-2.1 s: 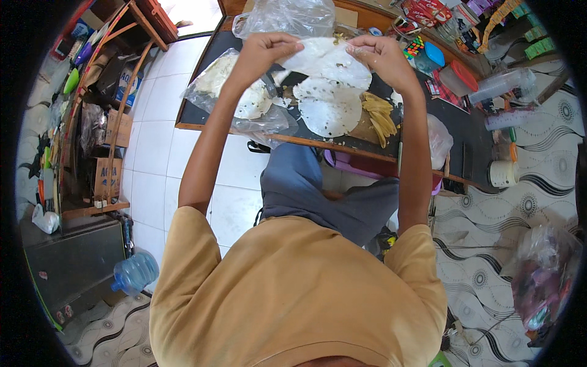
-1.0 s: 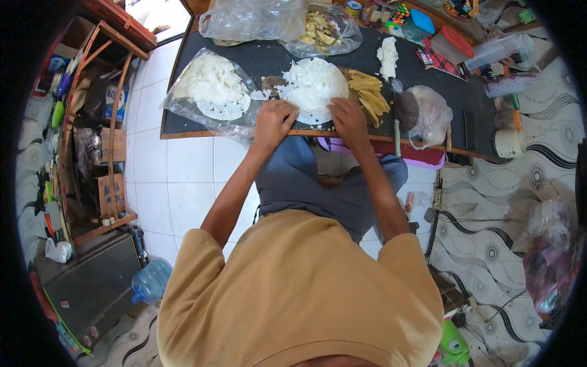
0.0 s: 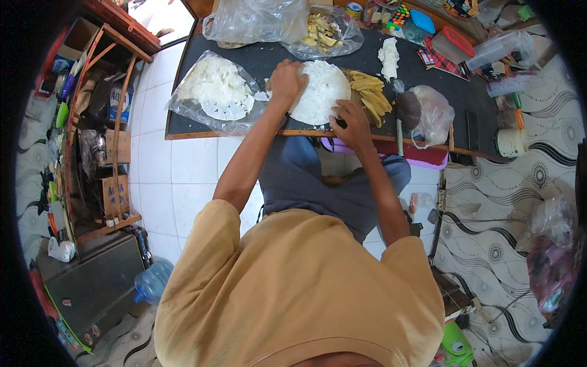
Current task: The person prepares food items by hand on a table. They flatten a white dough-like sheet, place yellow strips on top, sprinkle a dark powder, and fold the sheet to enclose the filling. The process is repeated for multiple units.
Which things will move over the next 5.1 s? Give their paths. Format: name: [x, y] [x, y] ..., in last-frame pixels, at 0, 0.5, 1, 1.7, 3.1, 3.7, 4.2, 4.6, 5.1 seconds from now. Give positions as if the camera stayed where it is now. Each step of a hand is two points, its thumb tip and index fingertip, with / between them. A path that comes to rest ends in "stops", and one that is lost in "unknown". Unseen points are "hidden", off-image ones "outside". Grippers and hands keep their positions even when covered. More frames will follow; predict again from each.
round white wrapper sheet: [319, 91] [317, 91] [316, 92] [315, 88] [322, 70] [331, 62] [328, 80] [317, 94] [319, 94]
left hand: [306, 77]/[301, 65] [285, 77]/[280, 75] [285, 83]/[277, 75] [318, 121]/[321, 104] [315, 46]/[320, 48] [311, 55]/[312, 49] [301, 76]/[295, 61] [286, 82]/[283, 73] [291, 84]/[286, 74]
right hand: [333, 119]/[335, 109] [334, 118]/[335, 110] [334, 118]/[336, 109] [350, 112]/[352, 105] [324, 58]/[324, 49] [355, 46]/[351, 40] [359, 65]/[355, 60] [330, 67]/[331, 59] [334, 104]/[345, 105]

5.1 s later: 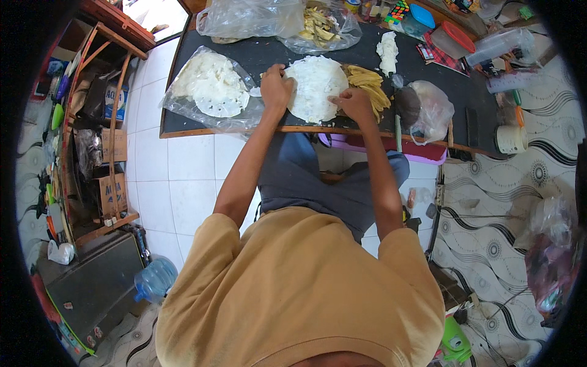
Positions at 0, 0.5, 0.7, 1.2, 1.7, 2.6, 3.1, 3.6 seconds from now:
yellow banana strips: hidden hidden hidden hidden hidden [368, 81] [339, 87] [315, 103]
left hand: [287, 79]/[282, 68] [287, 79]/[281, 68] [304, 84]/[297, 70] [284, 79]/[277, 71] [312, 103]/[299, 78] [313, 111]/[297, 88] [299, 105]/[290, 86] [297, 105]/[288, 88]
right hand: [331, 99]/[342, 100] [342, 93]/[357, 85] [328, 87]/[339, 70] [343, 100]/[353, 94] [384, 100]/[389, 96] [368, 85]/[373, 77] [343, 92]/[348, 87] [320, 104]/[327, 100]

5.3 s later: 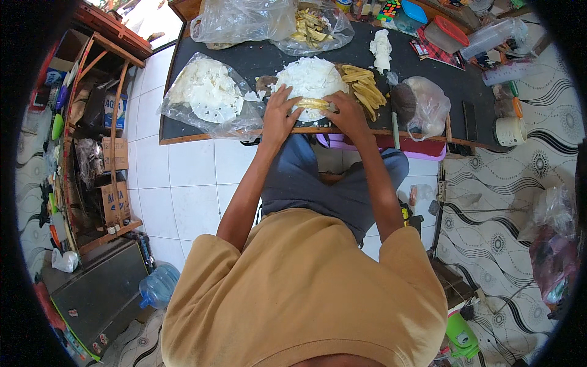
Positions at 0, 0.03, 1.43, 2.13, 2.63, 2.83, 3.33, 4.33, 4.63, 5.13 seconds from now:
left hand: [301, 109]/[300, 97] [301, 109]/[300, 97] [303, 111]/[294, 92] [305, 115]/[294, 94] [296, 101]/[283, 85] [290, 78]/[281, 65] [303, 72]/[293, 65] [301, 63]/[296, 57] [303, 61]/[295, 53] [296, 62]/[289, 53]
right hand: [323, 112]/[326, 99] [323, 112]/[326, 99] [356, 114]/[360, 112] [393, 114]/[412, 116] [397, 105]/[419, 109] [346, 80]/[351, 72] [318, 71]/[323, 56] [323, 61]/[325, 58] [322, 58]/[325, 53] [367, 87]/[380, 84]

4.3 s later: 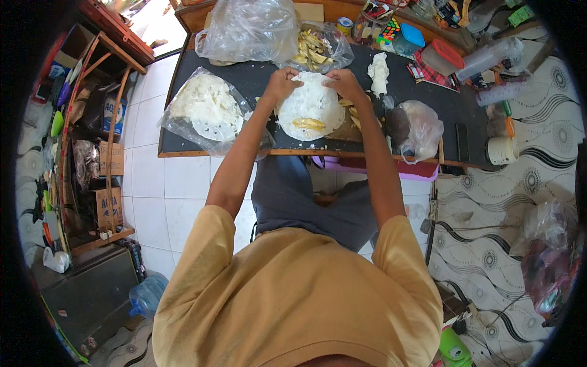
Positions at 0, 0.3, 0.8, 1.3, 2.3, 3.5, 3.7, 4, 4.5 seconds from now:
clear bag of dark brown sprinkles: [397, 125] [397, 125] [397, 125] [395, 123] [369, 140] [339, 142] [337, 133] [334, 126] [333, 118]
left hand: [301, 85]/[296, 78] [303, 82]/[296, 73] [296, 84]/[290, 74] [359, 116]/[359, 106] [371, 158]/[370, 132] [327, 112]/[322, 115] [321, 109]/[314, 114] [315, 103]/[310, 107] [308, 99]/[307, 100]
right hand: [322, 84]/[325, 81] [322, 80]/[325, 75] [364, 111]/[376, 109] [406, 136]/[408, 135] [386, 121]/[379, 117] [344, 127]/[338, 124] [336, 123]/[336, 118] [327, 122]/[332, 113] [324, 115]/[331, 109]

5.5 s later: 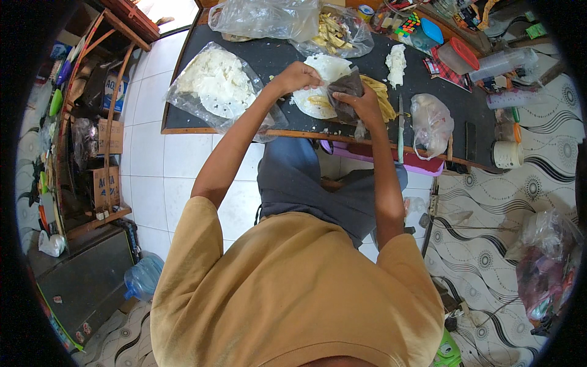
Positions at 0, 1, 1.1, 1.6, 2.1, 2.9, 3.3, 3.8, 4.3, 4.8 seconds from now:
yellow banana strips: [317, 101] [330, 102] [329, 103] [326, 105] [322, 93] [320, 103] stops
clear bag of dark brown sprinkles: [345, 96] [375, 119] [377, 120] [377, 121] [380, 122] [364, 112] [349, 98] [340, 93] [334, 88] [332, 86]
left hand: [323, 84]/[319, 86] [321, 98]/[324, 94] [323, 98]/[324, 93] [323, 106]/[325, 97] [319, 90]/[317, 91] [343, 76]/[328, 87] [328, 86]/[323, 88] [315, 86]/[312, 90] [313, 88]/[304, 94] [312, 90]/[302, 96]
right hand: [336, 96]/[343, 84] [376, 112]/[374, 105] [378, 115]/[375, 107] [380, 115]/[375, 108] [383, 117]/[377, 110] [363, 109]/[363, 99] [341, 102]/[348, 86] [330, 100]/[343, 78] [329, 99]/[340, 73] [330, 99]/[335, 73]

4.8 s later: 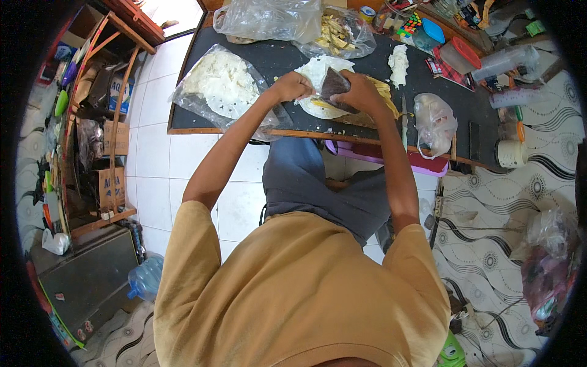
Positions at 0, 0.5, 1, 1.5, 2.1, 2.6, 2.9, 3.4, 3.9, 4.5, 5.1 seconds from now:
clear bag of dark brown sprinkles: [335, 87] [333, 87] [339, 89] [344, 90] [350, 90] [354, 91] [348, 88] [327, 80] [326, 81] [349, 89] [332, 79]
left hand: [316, 91]/[306, 97] [315, 94]/[305, 98] [321, 96]/[315, 99] [326, 95]/[320, 97] [330, 95]/[330, 98] [334, 95]/[335, 98] [330, 94]/[329, 98] [314, 86]/[305, 92] [311, 88]/[305, 93] [331, 93]/[328, 97] [318, 87]/[310, 90]
right hand: [333, 100]/[338, 74] [334, 101]/[339, 75] [339, 102]/[344, 75] [342, 104]/[348, 76] [350, 106]/[355, 77] [356, 106]/[359, 78] [353, 102]/[355, 78] [334, 93]/[334, 69] [332, 96]/[331, 71] [353, 104]/[356, 78] [336, 93]/[339, 70]

